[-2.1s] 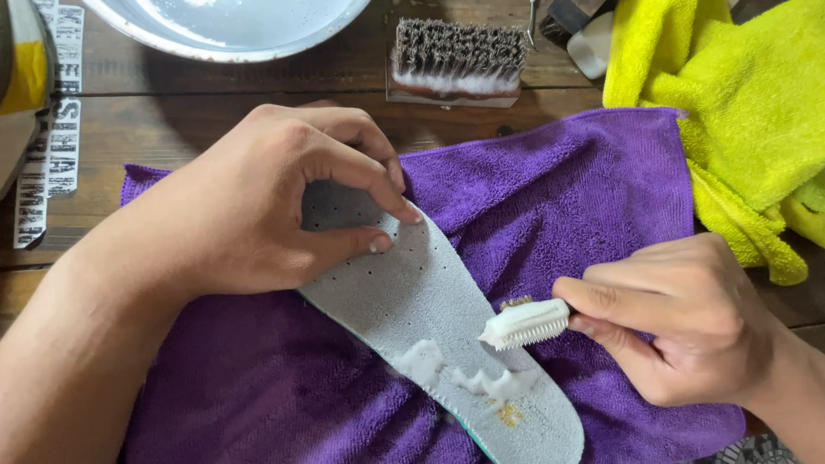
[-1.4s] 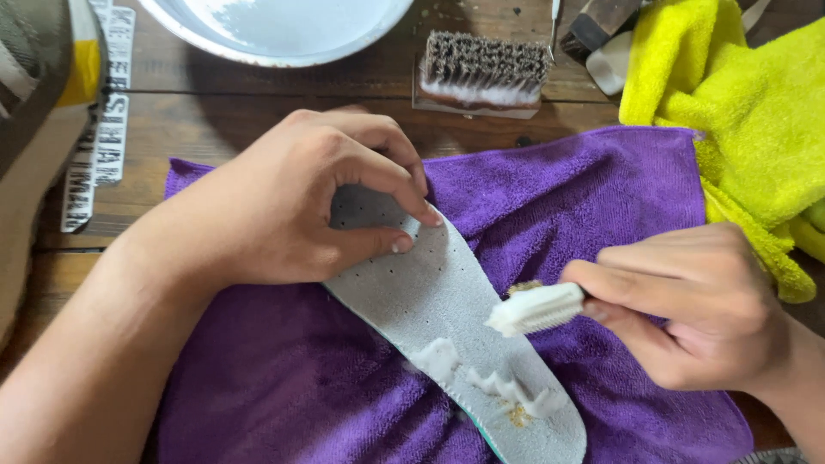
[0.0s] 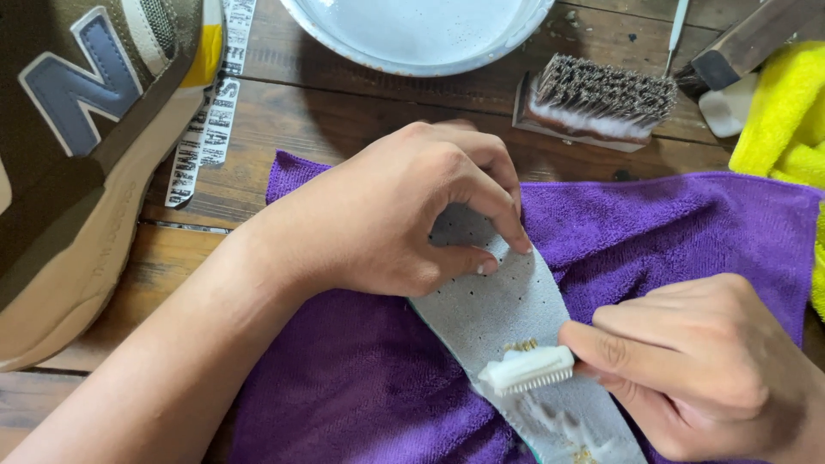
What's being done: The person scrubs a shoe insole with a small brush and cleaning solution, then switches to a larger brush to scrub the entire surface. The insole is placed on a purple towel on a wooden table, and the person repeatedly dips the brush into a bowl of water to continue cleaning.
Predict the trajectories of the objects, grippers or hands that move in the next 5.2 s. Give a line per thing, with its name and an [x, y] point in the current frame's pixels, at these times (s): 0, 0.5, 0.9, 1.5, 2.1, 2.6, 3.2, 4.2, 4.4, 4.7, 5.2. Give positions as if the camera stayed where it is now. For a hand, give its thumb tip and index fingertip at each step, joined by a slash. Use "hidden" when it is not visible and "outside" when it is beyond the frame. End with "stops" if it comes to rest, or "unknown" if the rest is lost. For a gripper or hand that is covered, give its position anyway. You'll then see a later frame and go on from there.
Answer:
grey shoe insole: [518, 338] [522, 343] [519, 343] [519, 353] [523, 356] [524, 352] [525, 349] [525, 352] [528, 351] [544, 362] [539, 288]
small white brush with black handle: [544, 367] [557, 362] [523, 367] [553, 323] [605, 394] [616, 454] [625, 428] outside outside [656, 389] [666, 323]
left hand: [486, 272]/[528, 258] [488, 270]/[528, 258] [489, 273]/[529, 255] [486, 272]/[528, 258] [490, 270]/[528, 257] [487, 268]/[527, 257] [488, 269]/[530, 256] [497, 267]/[530, 255] [482, 266]/[546, 227] [534, 258]/[539, 248] [471, 205]/[490, 191]
right hand: [579, 356]/[558, 323] [585, 359]/[568, 317] [566, 347]/[537, 334] [591, 317]/[572, 300] [639, 394]/[620, 361] [651, 456]/[632, 422] [658, 422]/[641, 395] outside/[686, 457] outside/[690, 443] [698, 384]/[659, 340] [697, 321]/[665, 276]

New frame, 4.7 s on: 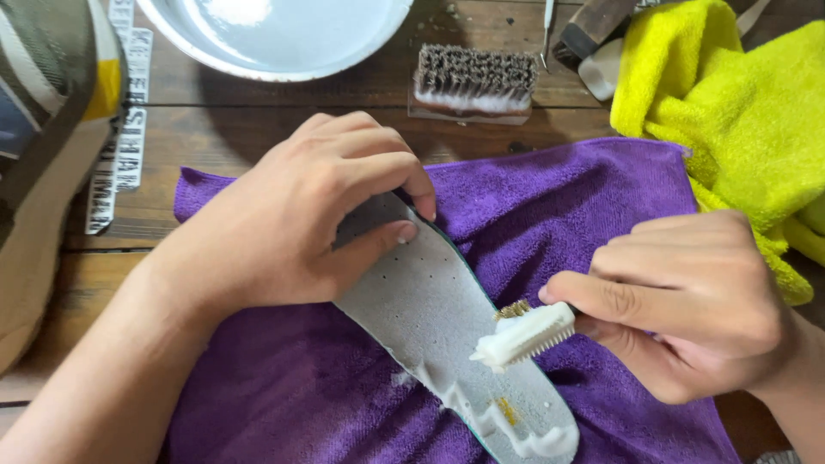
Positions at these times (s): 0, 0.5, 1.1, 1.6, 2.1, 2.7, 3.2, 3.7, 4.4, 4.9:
grey shoe insole: [441, 322] [434, 257] [441, 261] [431, 252] [437, 248] [436, 254] [439, 254] [440, 257] [437, 256] [441, 264]
small white brush with black handle: [541, 330] [537, 269] [436, 233] [463, 294] [515, 327] [526, 306] [556, 253] [549, 280] [561, 295] [591, 366]
left hand: [419, 229]/[426, 220] [363, 190]/[378, 175] [387, 176]/[396, 164] [388, 187]/[396, 145] [391, 186]/[404, 138] [392, 186]/[401, 146] [392, 185]/[404, 145] [390, 182]/[402, 141] [385, 181]/[409, 145] [381, 181]/[412, 153]
right hand: [572, 318]/[542, 286] [558, 261]/[534, 227] [457, 208]/[461, 212] [485, 275]/[481, 259] [538, 312]/[542, 293] [549, 292]/[588, 291] [578, 238]/[557, 203] [580, 264]/[565, 250] [583, 280]/[581, 268] [619, 356]/[608, 333]

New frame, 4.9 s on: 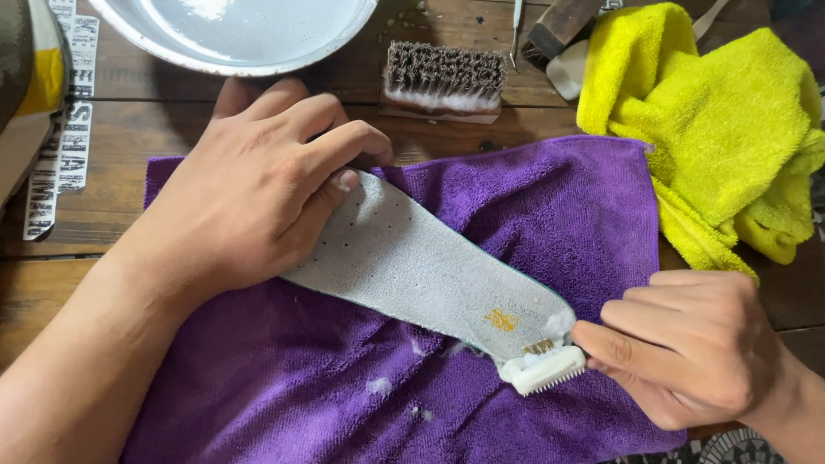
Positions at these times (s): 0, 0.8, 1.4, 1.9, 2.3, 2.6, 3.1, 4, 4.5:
grey shoe insole: [412, 268] [383, 260] [383, 257] stops
small white brush with black handle: [561, 365] [580, 300] [611, 322] [559, 278] [566, 346] [573, 368] [545, 283] [556, 295] [542, 307]
left hand: [350, 184]/[381, 155] [463, 312]/[502, 265] [457, 309]/[496, 271] [452, 311]/[499, 268] [449, 312]/[497, 265] [446, 310]/[495, 265] [450, 311]/[495, 263] [455, 312]/[494, 265] [460, 310]/[499, 265]
right hand: [586, 354]/[576, 332] [601, 300]/[597, 281] [630, 314]/[620, 289] [582, 276]/[579, 264] [589, 338]/[578, 314] [595, 365]/[584, 335] [567, 279]/[561, 265] [580, 290]/[570, 270] [558, 306]/[538, 275]

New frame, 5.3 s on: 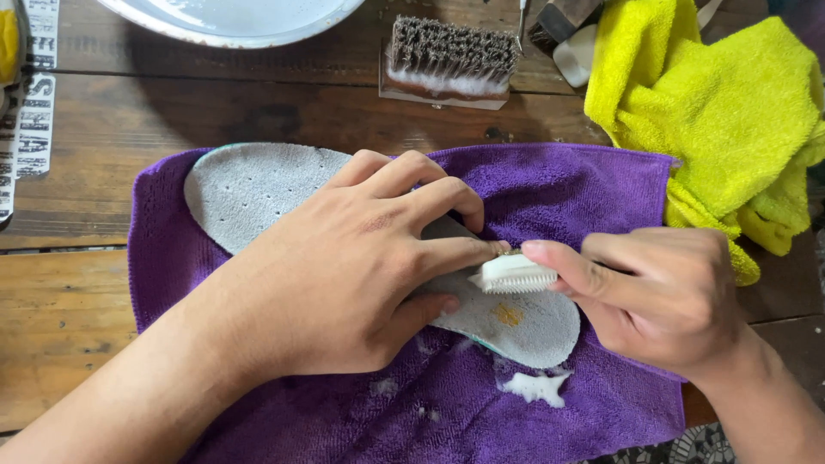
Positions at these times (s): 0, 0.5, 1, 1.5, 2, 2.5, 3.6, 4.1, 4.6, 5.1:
grey shoe insole: [380, 250] [379, 252] [374, 248] [376, 248] [377, 251] [370, 253] [395, 242] [403, 245] stops
small white brush with black handle: [534, 272] [542, 342] [548, 329] [504, 296] [544, 365] [460, 244] [555, 342] [535, 262] [567, 226] [546, 210]
purple towel: [406, 307] [406, 307] [406, 307] [406, 307] [406, 307] [406, 307] [406, 307] [428, 311] [423, 310] [416, 304]
left hand: [460, 308]/[492, 262] [448, 286]/[503, 260] [437, 286]/[508, 215] [375, 289]/[493, 134] [368, 286]/[479, 125] [393, 166]/[440, 52] [409, 199]/[449, 95] [173, 223]/[193, 206] [175, 212]/[169, 191] [113, 168]/[191, 144]
right hand: [558, 268]/[532, 241] [569, 320]/[530, 308] [571, 309]/[543, 286] [537, 273]/[497, 266] [572, 345]/[522, 329] [477, 244]/[462, 210] [574, 333]/[568, 307] [552, 264]/[561, 246] [589, 233]/[595, 216] [582, 220]/[561, 182]

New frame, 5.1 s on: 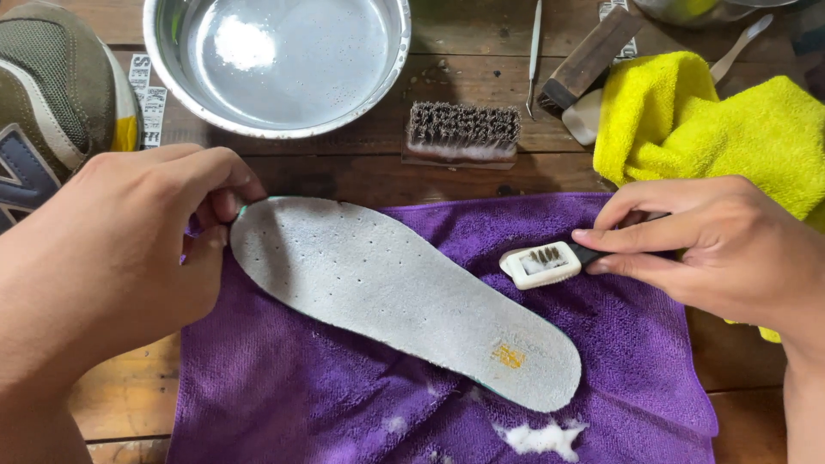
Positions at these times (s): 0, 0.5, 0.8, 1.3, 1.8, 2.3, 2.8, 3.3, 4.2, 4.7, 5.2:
grey shoe insole: [406, 294] [405, 293] [401, 295] [411, 290] [410, 290] [421, 293] stops
small white brush with black handle: [559, 260] [560, 264] [568, 258] [525, 295] [519, 294] [519, 296] [519, 289] [519, 311] [574, 373] [544, 360] [544, 360]
left hand: [192, 234]/[249, 212] [281, 244]/[272, 207] [280, 222]/[288, 229] [309, 206]/[302, 218] [332, 209]/[296, 171] [418, 314]/[435, 247] [414, 312]/[437, 247] [414, 315]/[437, 247] [413, 313]/[432, 248] [411, 313]/[431, 245] [403, 311]/[428, 246]
right hand: [596, 271]/[572, 235] [592, 265]/[578, 232] [592, 250]/[595, 236] [554, 288]/[554, 275] [544, 290]/[542, 277] [540, 278]/[536, 268] [529, 288]/[551, 274] [508, 324]/[571, 297] [549, 384]/[641, 348] [515, 386]/[614, 349] [536, 384]/[570, 331]

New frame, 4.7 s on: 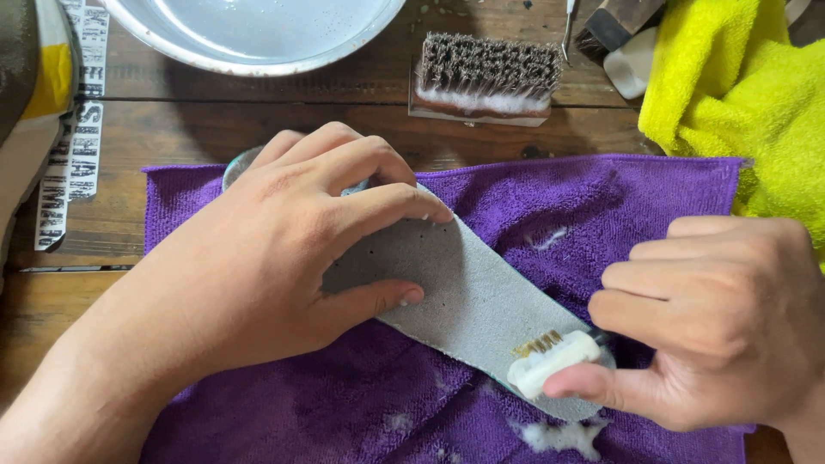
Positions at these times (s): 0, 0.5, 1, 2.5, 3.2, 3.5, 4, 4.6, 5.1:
grey shoe insole: [425, 277] [428, 277] [423, 284] [522, 308] [510, 261] [508, 252] [506, 242] [490, 212] [545, 242]
small white brush with black handle: [570, 357] [570, 356] [593, 309] hidden hidden hidden [633, 173] [618, 121] [701, 106]
left hand: [415, 299]/[442, 219] [405, 297]/[438, 221] [309, 217]/[313, 162] [285, 319]/[418, 277] unknown
right hand: [536, 387]/[654, 346] [561, 385]/[602, 323] [585, 400]/[620, 294] unknown

